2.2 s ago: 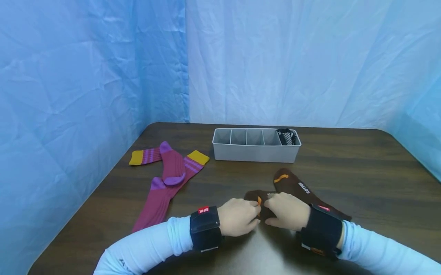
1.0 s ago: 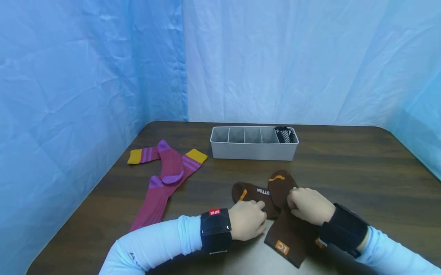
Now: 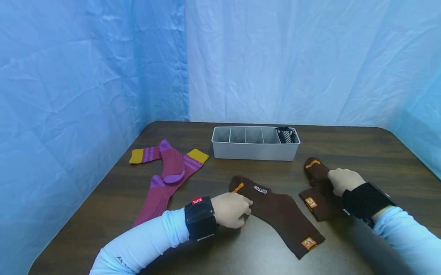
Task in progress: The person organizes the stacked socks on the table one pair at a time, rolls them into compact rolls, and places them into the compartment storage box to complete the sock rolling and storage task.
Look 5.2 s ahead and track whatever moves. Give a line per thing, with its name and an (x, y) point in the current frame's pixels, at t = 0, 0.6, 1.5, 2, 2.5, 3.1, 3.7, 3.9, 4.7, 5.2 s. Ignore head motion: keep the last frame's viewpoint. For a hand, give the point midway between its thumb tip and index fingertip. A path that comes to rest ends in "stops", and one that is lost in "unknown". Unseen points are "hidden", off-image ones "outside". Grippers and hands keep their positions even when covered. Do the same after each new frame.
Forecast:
brown sock with orange marks: (279, 212) (272, 210) (265, 205) stops
brown sock with orange marks: (329, 192) (331, 189) (331, 189) (332, 191) (318, 191) (320, 202) (313, 208) (301, 205) (266, 201) (265, 202)
left hand: (245, 217) (245, 195) (259, 179) (301, 198) (307, 219) (317, 241) (301, 244) (286, 244) (261, 242) (257, 242)
right hand: (330, 188) (290, 226) (266, 231) (321, 161) (311, 168) (304, 170) (308, 176) (300, 171) (255, 161) (255, 160)

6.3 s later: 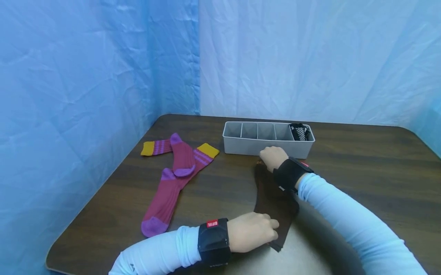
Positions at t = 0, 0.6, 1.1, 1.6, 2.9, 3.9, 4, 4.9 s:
left hand: (269, 243) (268, 243) (267, 241) (262, 231) (269, 235) (264, 239) (263, 238) (262, 230)
right hand: (263, 161) (267, 166) (287, 211) (283, 228) (283, 241) (284, 247) (285, 248) (279, 236)

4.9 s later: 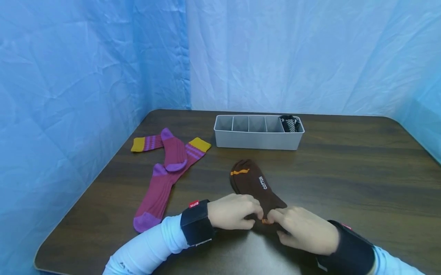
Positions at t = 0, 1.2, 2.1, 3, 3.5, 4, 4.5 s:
left hand: (255, 221) (259, 220) (253, 217) (254, 212) stops
right hand: (271, 227) (272, 222) (277, 234) (270, 218) (271, 209) (272, 221) (272, 214)

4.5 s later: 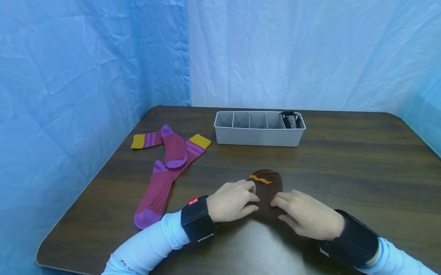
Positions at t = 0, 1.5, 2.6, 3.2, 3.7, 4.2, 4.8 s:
brown sock with orange marks: (265, 196) (261, 208) (266, 207) (262, 202) (261, 199) (270, 191) (258, 187)
brown sock with orange marks: (266, 196) (261, 208) (266, 207) (262, 202) (261, 199) (270, 191) (258, 187)
left hand: (255, 207) (250, 209) (259, 210) (257, 200) (256, 194) (263, 200) (257, 182)
right hand: (272, 212) (268, 217) (268, 205) (267, 211) (268, 204) (267, 197) (264, 188)

